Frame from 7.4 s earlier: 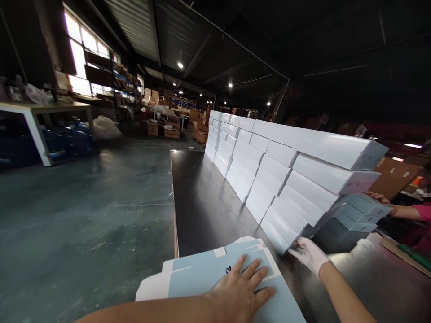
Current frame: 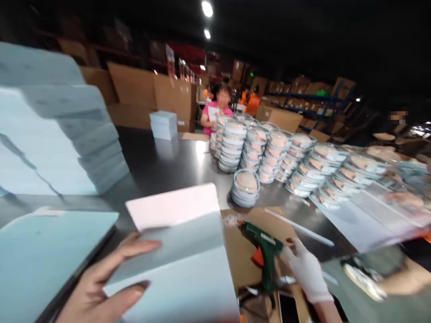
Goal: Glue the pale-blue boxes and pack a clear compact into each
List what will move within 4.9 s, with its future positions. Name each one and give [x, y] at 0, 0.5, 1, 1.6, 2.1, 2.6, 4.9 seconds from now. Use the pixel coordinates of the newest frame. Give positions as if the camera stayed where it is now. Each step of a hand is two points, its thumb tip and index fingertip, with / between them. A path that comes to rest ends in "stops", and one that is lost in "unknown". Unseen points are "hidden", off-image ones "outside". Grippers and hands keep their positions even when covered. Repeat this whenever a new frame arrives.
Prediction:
green hot glue gun: [263, 244] [257, 245] [262, 242] [274, 249] [228, 279] [254, 265] hidden
pale-blue box: [178, 260] [197, 293] [196, 314] [208, 297] [202, 281] [203, 295] [154, 258]
clear oval compact: hidden [192, 209] [192, 209] [192, 209] [192, 209] [192, 209] [215, 188]
left hand: [159, 277]/[163, 256] [177, 262]/[181, 253] [174, 297]/[182, 280] [189, 317]/[190, 278] [196, 309]/[201, 278] [184, 308]/[187, 274] [109, 270]/[129, 254]
right hand: [284, 246]/[282, 242] [257, 255]/[261, 267] [263, 247]/[262, 264] [271, 277]/[255, 263] [234, 320]/outside [261, 283]/[256, 282] [224, 181]/[223, 177]

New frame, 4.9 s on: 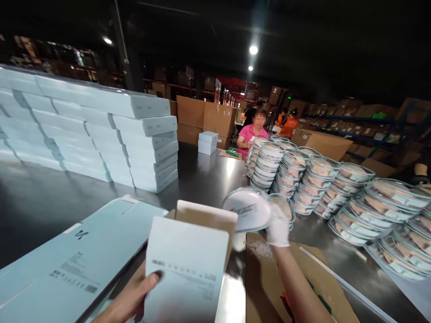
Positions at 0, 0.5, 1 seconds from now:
pale-blue box: [189, 265] [218, 277] [222, 288]
clear oval compact: [248, 209] [262, 237] [250, 243]
left hand: [159, 263]/[170, 253] [200, 303]/[211, 244] [197, 313]/[209, 246]
right hand: [257, 203]/[256, 199] [291, 209]/[289, 206] [265, 208]/[266, 220]

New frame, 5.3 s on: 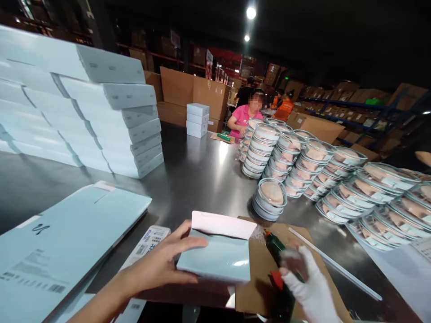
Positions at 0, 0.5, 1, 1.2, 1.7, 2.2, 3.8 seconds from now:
green hot glue gun: [279, 260] [279, 260] [279, 260] [279, 260] [279, 260] [279, 260] [289, 272]
pale-blue box: [217, 256] [216, 260] [212, 237] [217, 197] [211, 189] [214, 193] [214, 193]
pale-blue box: [54, 247] [54, 247] [54, 247] [54, 247] [31, 253] [157, 266] [219, 300]
left hand: [194, 279]/[208, 247] [199, 275]/[207, 259] [183, 223]/[187, 208] [137, 211]/[131, 191] [35, 214]/outside [134, 247]/[124, 234] outside/[198, 282]
right hand: [279, 269]/[285, 248] [236, 283]/[231, 261] unknown

